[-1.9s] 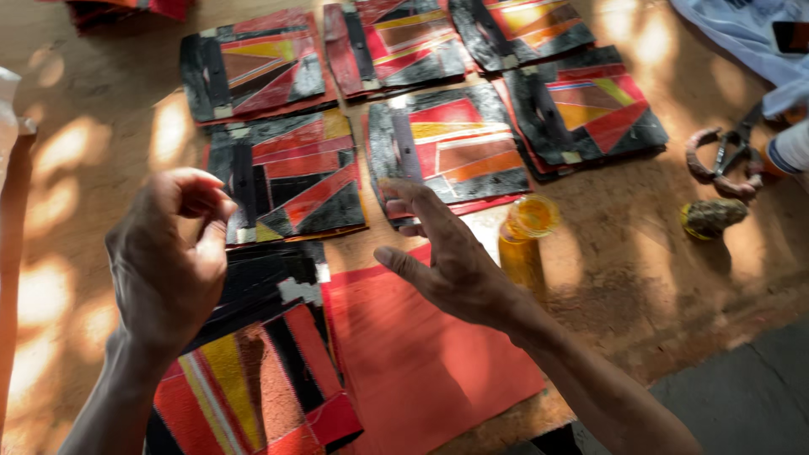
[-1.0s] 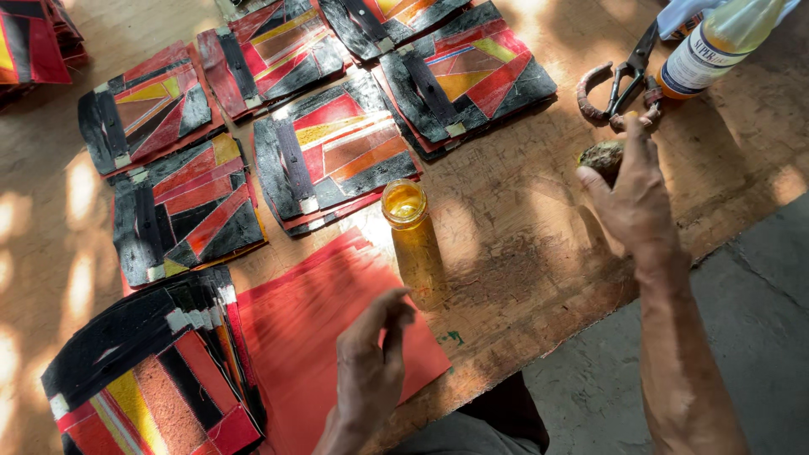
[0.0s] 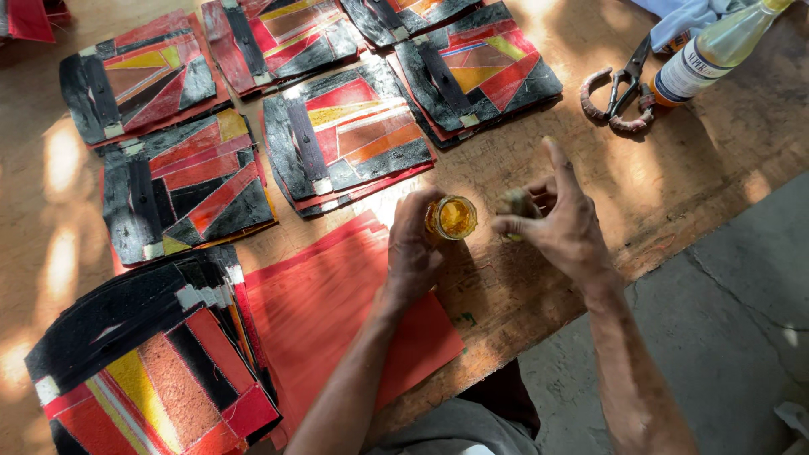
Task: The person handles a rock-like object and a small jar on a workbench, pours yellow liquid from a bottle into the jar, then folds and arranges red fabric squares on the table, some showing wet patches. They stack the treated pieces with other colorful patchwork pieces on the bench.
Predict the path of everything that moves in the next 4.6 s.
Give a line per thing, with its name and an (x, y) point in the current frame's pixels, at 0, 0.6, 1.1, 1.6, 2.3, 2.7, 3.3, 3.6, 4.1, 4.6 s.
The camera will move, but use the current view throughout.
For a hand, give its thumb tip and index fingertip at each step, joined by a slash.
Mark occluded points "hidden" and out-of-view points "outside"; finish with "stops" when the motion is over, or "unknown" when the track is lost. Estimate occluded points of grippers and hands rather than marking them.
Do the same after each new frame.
small glass jar of yellow glue: (451, 219) (450, 215) (451, 213) (463, 232) (473, 235) (474, 238) (488, 242) (481, 242) (482, 206) (482, 206)
rock-like crusted lump on a yellow lid: (516, 210) (491, 205) (585, 178) (529, 196) (499, 204) (513, 215) (527, 203) (515, 215) (600, 206) (557, 232)
left hand: (448, 235)/(441, 197) (439, 230)/(443, 194) (447, 227)/(447, 195) (466, 252)/(454, 209) (482, 262)/(468, 215) (478, 259)/(467, 211) (482, 271)/(492, 210) (484, 272)/(491, 210) (494, 241)/(445, 175) (472, 188)/(470, 174)
right hand: (499, 222)/(543, 146) (469, 202)/(477, 171) (600, 163)/(567, 136) (509, 198)/(516, 151) (494, 213)/(485, 171) (493, 235)/(497, 196) (509, 231)/(503, 165) (492, 236)/(492, 182) (594, 222)/(604, 156) (542, 252)/(549, 195)

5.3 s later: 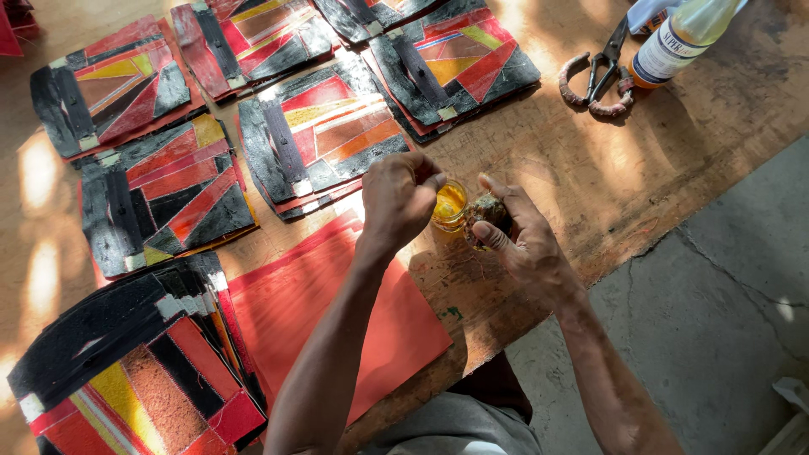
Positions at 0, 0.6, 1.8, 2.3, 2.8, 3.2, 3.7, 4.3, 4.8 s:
rock-like crusted lump on a yellow lid: (488, 219) (493, 215) (499, 217) (515, 243) (524, 278) (504, 267) (533, 325) (515, 291) (527, 358)
left hand: (442, 177)/(441, 181) (406, 156)/(414, 166) (416, 183)/(427, 175) (507, 275)/(492, 263) (528, 307)/(521, 255) (520, 290)/(493, 255) (529, 340)/(550, 307) (538, 322)/(524, 275) (533, 379)/(552, 346)
right hand: (477, 229)/(483, 178) (491, 218)/(491, 176) (514, 208)/(492, 191) (524, 254)/(513, 200) (543, 298)/(520, 235) (526, 279)/(566, 188) (553, 332)/(518, 248) (556, 288)/(522, 237) (564, 374)/(505, 270)

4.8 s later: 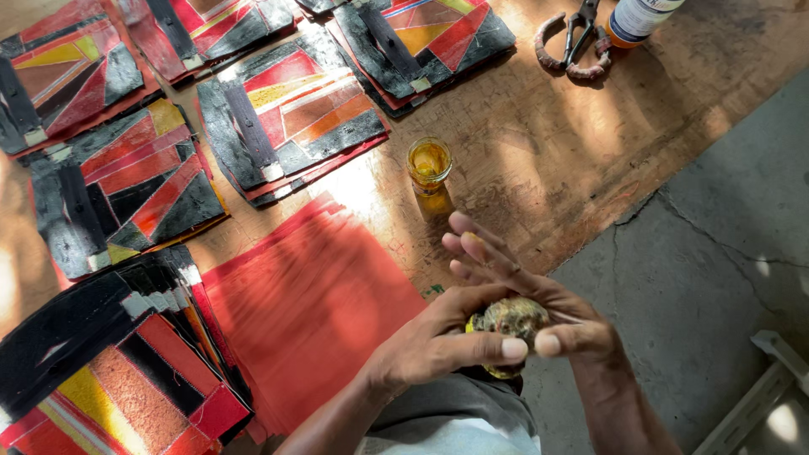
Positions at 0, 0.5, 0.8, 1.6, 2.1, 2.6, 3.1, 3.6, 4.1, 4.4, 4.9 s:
rock-like crusted lump on a yellow lid: (509, 329) (507, 343) (475, 274) (501, 359) (470, 266) (406, 254) (481, 270) (455, 261) (447, 261) (447, 258) (450, 285)
left hand: (516, 350)/(535, 315) (506, 358)/(525, 320) (502, 298)/(496, 266) (501, 377)/(526, 344) (499, 294)/(471, 235) (428, 278)/(415, 220) (502, 292)/(496, 248) (481, 285)/(457, 232) (471, 268)/(446, 234) (479, 275)/(444, 225) (468, 323)/(473, 264)
right hand: (546, 342)/(483, 240) (550, 359)/(481, 241) (509, 295)/(484, 212) (536, 392)/(477, 254) (508, 283)/(509, 206) (674, 241)/(547, 178) (502, 302)/(481, 227) (480, 313)/(461, 229) (453, 280)/(454, 236) (482, 280)/(464, 229) (480, 298)/(455, 253)

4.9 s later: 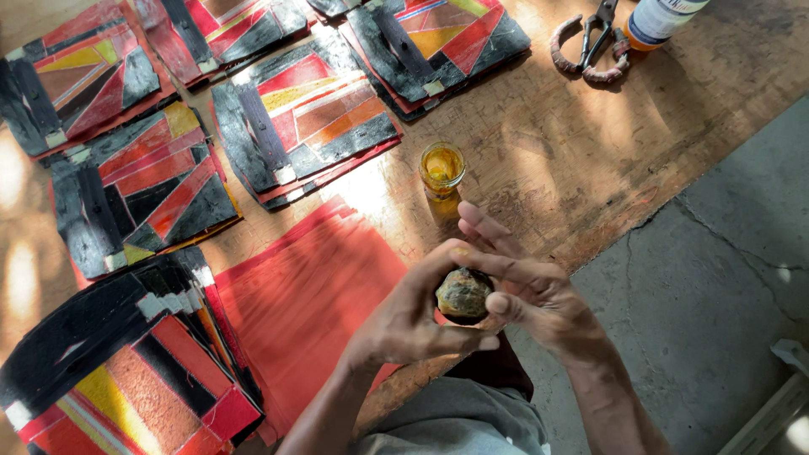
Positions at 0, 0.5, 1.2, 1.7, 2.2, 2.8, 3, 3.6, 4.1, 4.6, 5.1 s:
rock-like crusted lump on a yellow lid: (463, 294) (459, 295) (454, 305) (477, 346) (465, 294) (435, 282) (429, 281) (444, 282) (453, 336) (438, 324) (424, 281)
left hand: (481, 334)/(487, 273) (485, 332)/(483, 272) (475, 345)/(478, 276) (483, 393)/(504, 339) (492, 302)/(468, 258) (458, 280)/(430, 250) (465, 284)/(434, 249) (470, 276)/(436, 245) (470, 383)/(487, 327) (467, 366)/(470, 320) (464, 313)/(446, 259)
right hand: (494, 309)/(469, 263) (472, 341)/(450, 289) (482, 313)/(472, 282) (513, 425)/(481, 275) (452, 329)/(458, 269) (438, 311)/(455, 264) (440, 312)/(453, 267) (461, 295)/(471, 263) (678, 336)/(647, 108) (468, 366)/(440, 303) (476, 341)/(489, 253)

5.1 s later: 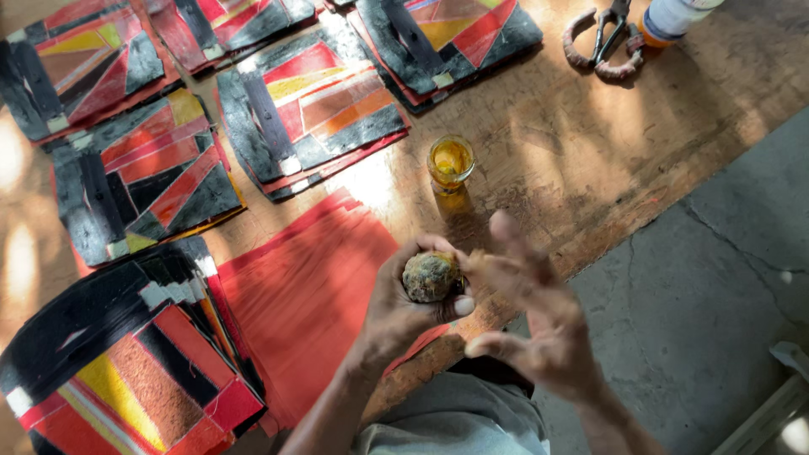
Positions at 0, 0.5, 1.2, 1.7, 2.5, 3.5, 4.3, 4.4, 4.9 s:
rock-like crusted lump on a yellow lid: (431, 277) (445, 312) (456, 297) (454, 320) (430, 297) (426, 281) (437, 270) (437, 268) (449, 285)
left hand: (471, 310)/(454, 255) (402, 287)/(476, 282) (412, 248)/(486, 255) (452, 255)/(476, 285) (390, 242)/(435, 259) (400, 231)/(458, 260) (401, 244)/(446, 262) (398, 238)/(438, 257) (427, 245)/(454, 271)
right hand: (485, 339)/(500, 251) (454, 356)/(443, 314) (471, 323)/(475, 288) (468, 342)/(448, 325) (468, 300)/(456, 275) (461, 348)/(446, 271) (458, 285)/(454, 258) (466, 285)/(454, 266) (470, 328)/(462, 321)

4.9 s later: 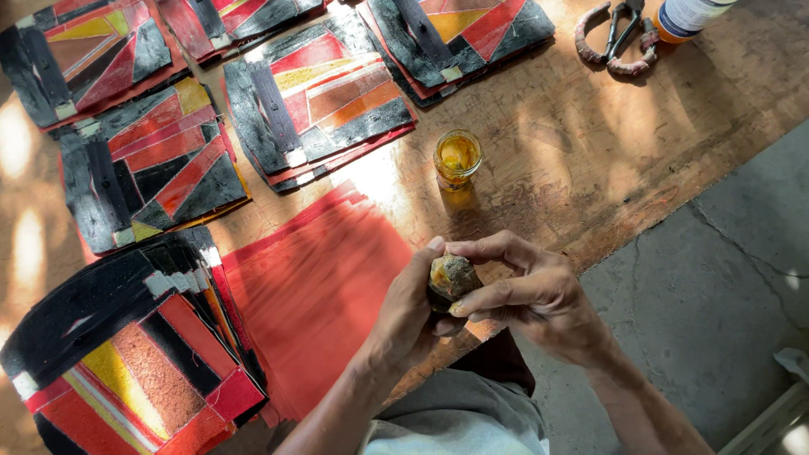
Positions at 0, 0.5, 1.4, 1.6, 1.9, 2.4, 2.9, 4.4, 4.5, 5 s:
rock-like crusted lump on a yellow lid: (453, 281) (452, 300) (448, 310) (447, 330) (442, 326) (445, 365) (457, 322) (489, 244) (515, 221) (590, 109)
left hand: (432, 240)/(458, 267) (443, 258)/(467, 286) (455, 278)/(453, 283) (461, 302)/(464, 297) (449, 314)/(454, 315) (456, 339)/(476, 338) (461, 289)/(478, 293) (500, 262)/(483, 211) (505, 258)/(486, 204) (500, 245)/(504, 244)
right hand: (473, 324)/(466, 317) (490, 326)/(485, 321) (463, 323)/(440, 300) (465, 342)/(477, 337) (446, 363)/(439, 353) (438, 397)/(450, 381) (507, 292)/(456, 287) (477, 276)/(524, 193) (500, 248)/(549, 180) (570, 140)/(651, 64)

